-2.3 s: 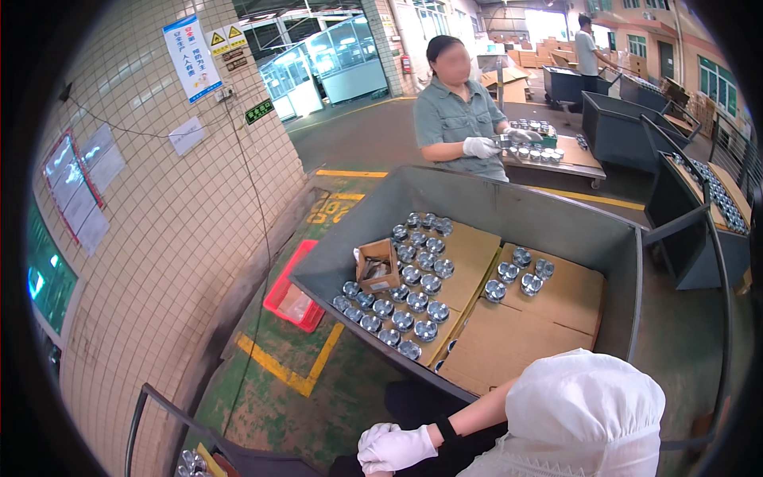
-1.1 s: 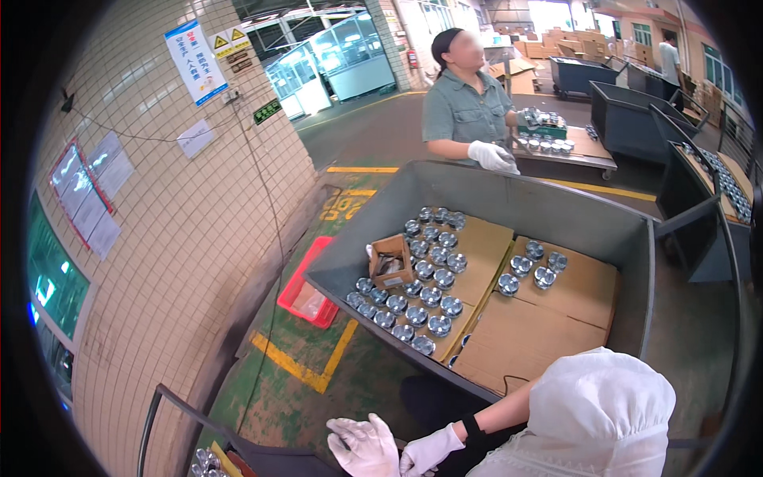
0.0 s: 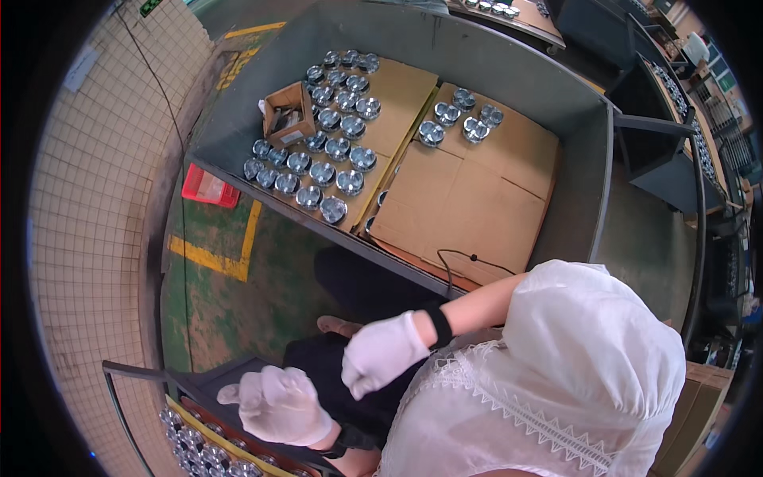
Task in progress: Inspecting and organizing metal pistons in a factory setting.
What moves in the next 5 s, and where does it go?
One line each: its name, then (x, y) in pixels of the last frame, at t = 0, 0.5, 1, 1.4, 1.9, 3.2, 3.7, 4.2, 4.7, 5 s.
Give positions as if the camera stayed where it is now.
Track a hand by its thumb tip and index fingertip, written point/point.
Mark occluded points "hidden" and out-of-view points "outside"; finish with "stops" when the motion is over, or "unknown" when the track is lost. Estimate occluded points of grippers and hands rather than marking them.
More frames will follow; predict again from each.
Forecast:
shiny metal piston: (349, 182) (349, 182) (349, 182) (349, 176) hidden (246, 440) (242, 400) (246, 397) (239, 397) (256, 394)
left hand: (249, 409)/(222, 386) (287, 355)/(281, 345) (298, 363)/(286, 353) (310, 363)/(296, 356) (316, 358)/(307, 356) (288, 407)/(269, 405) (290, 374)/(271, 368) (283, 369)/(280, 354) (283, 370)/(264, 366) (298, 361)/(260, 373)
right hand: (361, 391)/(363, 381) (442, 87)/(446, 97) (410, 198)/(413, 194) (362, 192)/(362, 187) (389, 172)/(386, 172) (298, 354)/(278, 369) (277, 344)/(276, 356) (281, 342)/(278, 351) (269, 335)/(268, 349) (287, 332)/(276, 343)

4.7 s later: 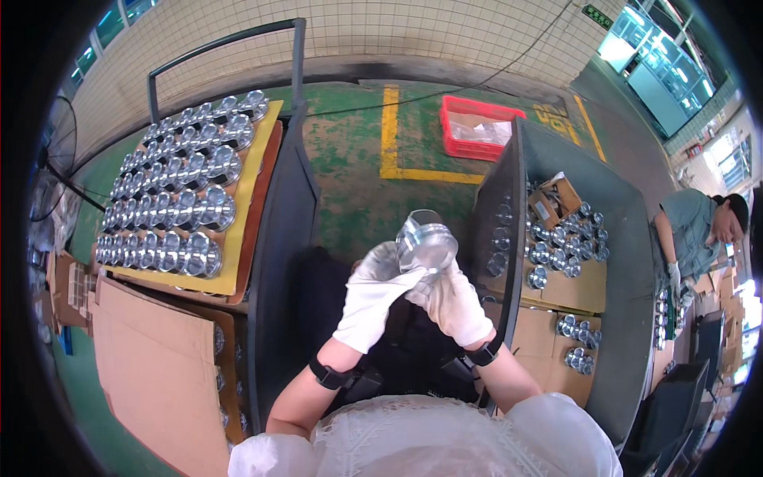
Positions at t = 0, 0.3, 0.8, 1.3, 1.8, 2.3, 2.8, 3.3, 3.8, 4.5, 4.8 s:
shiny metal piston: (426, 243) (438, 265) (433, 262) (423, 268) (426, 268) (425, 264) (443, 290) (444, 280) (343, 288) (182, 332) (186, 328)
left hand: (418, 272)/(405, 247) (434, 288)/(424, 254) (427, 283)/(410, 247) (431, 285)/(413, 250) (432, 290)/(411, 260) (410, 282)/(400, 256) (446, 305)/(425, 260) (452, 304)/(428, 257) (366, 293)/(336, 264) (195, 333)/(177, 329) (195, 333)/(178, 326)
right hand: (456, 256)/(423, 249) (443, 267)/(422, 254) (468, 254)/(439, 240) (447, 258)/(420, 252) (459, 255)/(411, 256) (411, 285)/(444, 246) (472, 250)/(429, 247) (477, 253)/(431, 250) (442, 273)/(420, 248) (542, 273)/(518, 261) (582, 286)/(566, 272)

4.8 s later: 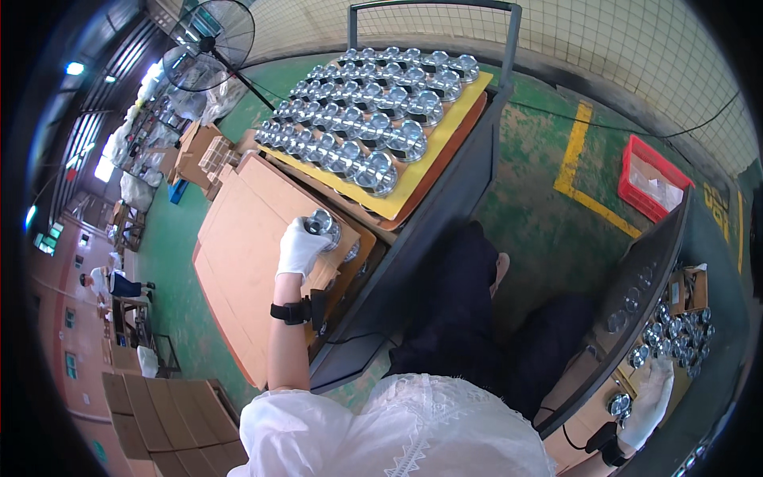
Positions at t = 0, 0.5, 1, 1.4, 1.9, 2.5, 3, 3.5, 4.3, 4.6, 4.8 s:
shiny metal piston: (639, 355) (639, 355) (639, 355) (637, 356) (667, 358) (613, 287) (592, 290) (585, 288) stops
left hand: (327, 238)/(313, 225) (325, 242)/(298, 222) (476, 285)/(481, 273) (489, 291)/(496, 279) (514, 306)/(526, 296) (585, 318)/(583, 292) (570, 308)/(577, 270) (564, 305)/(572, 270) (557, 298)/(561, 267) (557, 292)/(563, 266) (549, 287)/(557, 265)
right hand: (668, 380)/(665, 359) (660, 386)/(657, 366) (613, 389)/(620, 389) (621, 355)/(623, 356) (656, 377)/(653, 364) (622, 323)/(602, 303) (597, 294)/(579, 272) (606, 304)/(589, 277) (571, 302)/(598, 275) (547, 301)/(600, 285) (549, 298)/(599, 286)

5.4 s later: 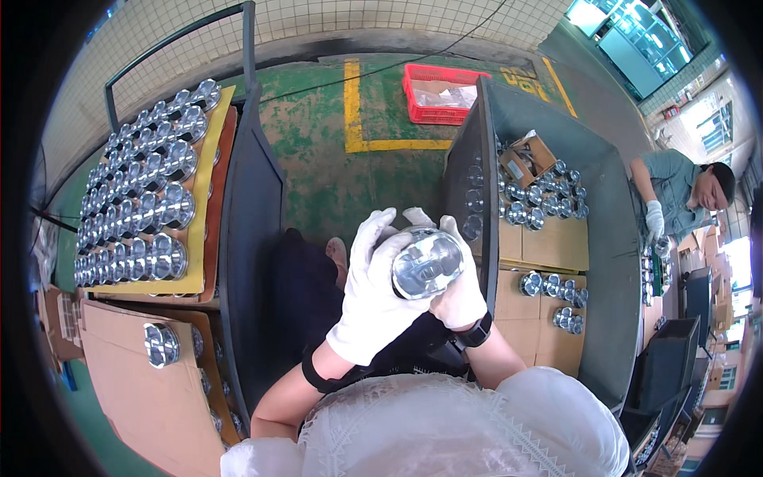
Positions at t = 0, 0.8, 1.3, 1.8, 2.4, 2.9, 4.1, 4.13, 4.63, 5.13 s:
shiny metal piston: (427, 264) (409, 255) (178, 318) (139, 326) hidden hidden (135, 340) stops
shiny metal piston: (482, 228) (482, 228) (482, 228) (482, 228) (482, 228) (491, 231) (388, 222) (389, 220) (400, 239) (375, 244)
left hand: (429, 280)/(409, 236) (415, 274)/(388, 239) (194, 323)/(157, 317) (144, 338)/(131, 329) (199, 299)/(173, 280) (321, 285)/(317, 267) (399, 254)/(384, 229) (399, 253)/(378, 225) (396, 266)/(383, 233) (392, 257)/(366, 231)
right hand: (457, 219)/(411, 216) (427, 237)/(399, 241) (472, 222)/(448, 213) (545, 232)/(528, 217) (495, 236)/(502, 230) (478, 234)/(473, 238) (439, 228)/(390, 227) (440, 225)/(391, 225) (430, 227)/(392, 229) (421, 227)/(375, 227)

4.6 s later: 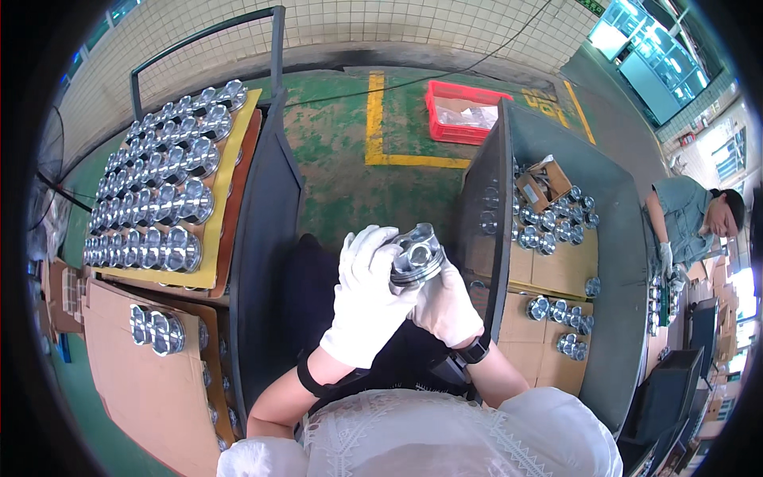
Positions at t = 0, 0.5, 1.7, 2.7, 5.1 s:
shiny metal piston: (415, 256) (395, 258) (426, 277) (416, 278) (404, 280)
left hand: (408, 281)/(398, 248) (404, 271)/(381, 244) (434, 291)/(410, 249) (432, 300)/(404, 253) (394, 300)/(386, 262)
right hand: (443, 245)/(407, 244) (435, 245)/(390, 241) (461, 239)/(420, 233) (455, 244)/(411, 235) (441, 250)/(407, 232)

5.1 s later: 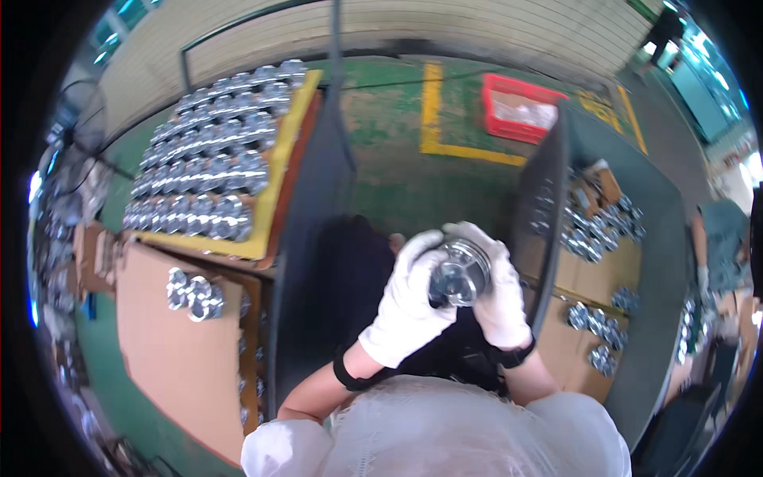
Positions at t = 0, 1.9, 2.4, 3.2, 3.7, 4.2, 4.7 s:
shiny metal piston: (577, 242) (577, 242) (575, 237) (569, 263) (677, 311) (500, 303) (496, 292)
left hand: (446, 292)/(445, 254) (204, 285)/(182, 252) (373, 278)/(370, 260) (372, 288)/(368, 269) (440, 284)/(438, 263) (422, 277)/(431, 274) (439, 266)/(449, 267)
right hand: (498, 247)/(466, 227) (561, 263)/(560, 260) (534, 247)/(538, 242) (545, 263)/(544, 267) (604, 293)/(588, 278) (466, 278)/(443, 262) (459, 281)/(430, 257)

